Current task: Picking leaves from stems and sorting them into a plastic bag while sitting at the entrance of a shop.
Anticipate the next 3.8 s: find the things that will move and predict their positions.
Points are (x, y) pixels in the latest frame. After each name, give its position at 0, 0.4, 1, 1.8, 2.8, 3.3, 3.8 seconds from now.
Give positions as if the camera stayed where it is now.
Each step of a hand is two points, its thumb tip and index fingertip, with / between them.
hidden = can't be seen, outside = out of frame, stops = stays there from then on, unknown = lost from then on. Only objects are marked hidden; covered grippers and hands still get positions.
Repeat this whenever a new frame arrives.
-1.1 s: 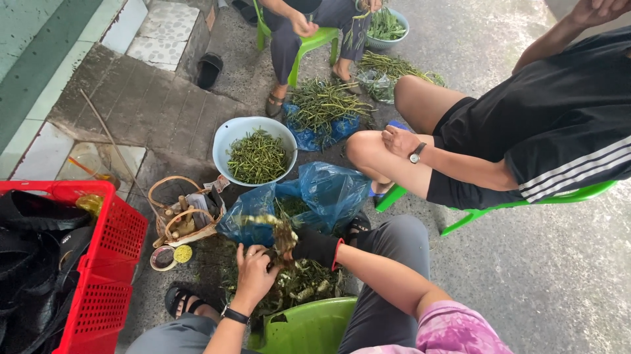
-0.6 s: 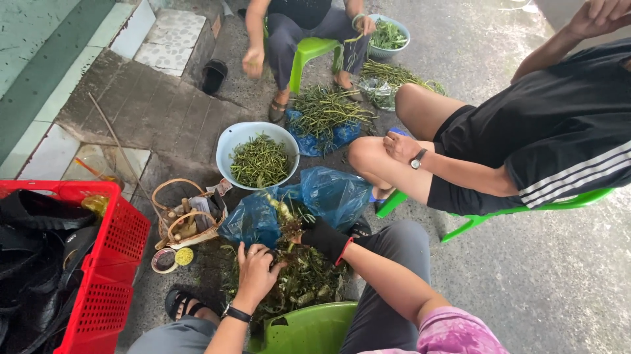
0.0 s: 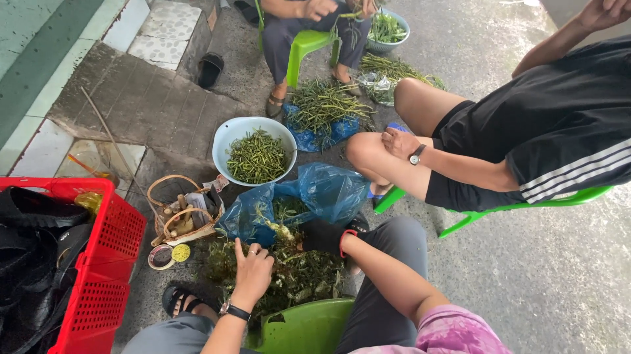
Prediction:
leafy stem bunch with pale tip: (285, 237) (286, 240) (288, 233) (287, 218) (291, 229) (285, 236) (296, 214)
left hand: (269, 262)/(269, 269) (267, 261)/(269, 265) (268, 257)/(267, 264) (278, 260)/(265, 267) (284, 251)/(268, 260) (286, 258)/(277, 259) (239, 241)/(229, 240)
right hand: (298, 248)/(302, 239) (301, 256)/(309, 251) (293, 253)/(306, 240) (287, 237)/(296, 233) (277, 253)/(291, 264) (287, 252)/(307, 246) (297, 222)/(297, 223)

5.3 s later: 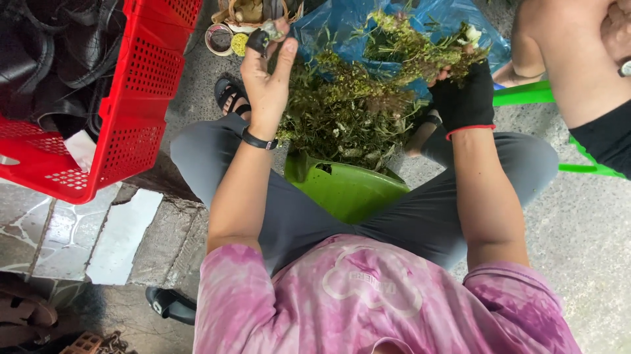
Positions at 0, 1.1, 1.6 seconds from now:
leafy stem bunch with pale tip: (439, 54) (380, 81) (385, 97)
small pale leaf piece: (272, 30) (318, 109) hidden
left hand: (292, 44)/(283, 26) (331, 124)/(321, 108) (350, 143)/(335, 132)
right hand: (449, 68)/(451, 62) (396, 80)/(394, 81) (397, 91)/(395, 88)

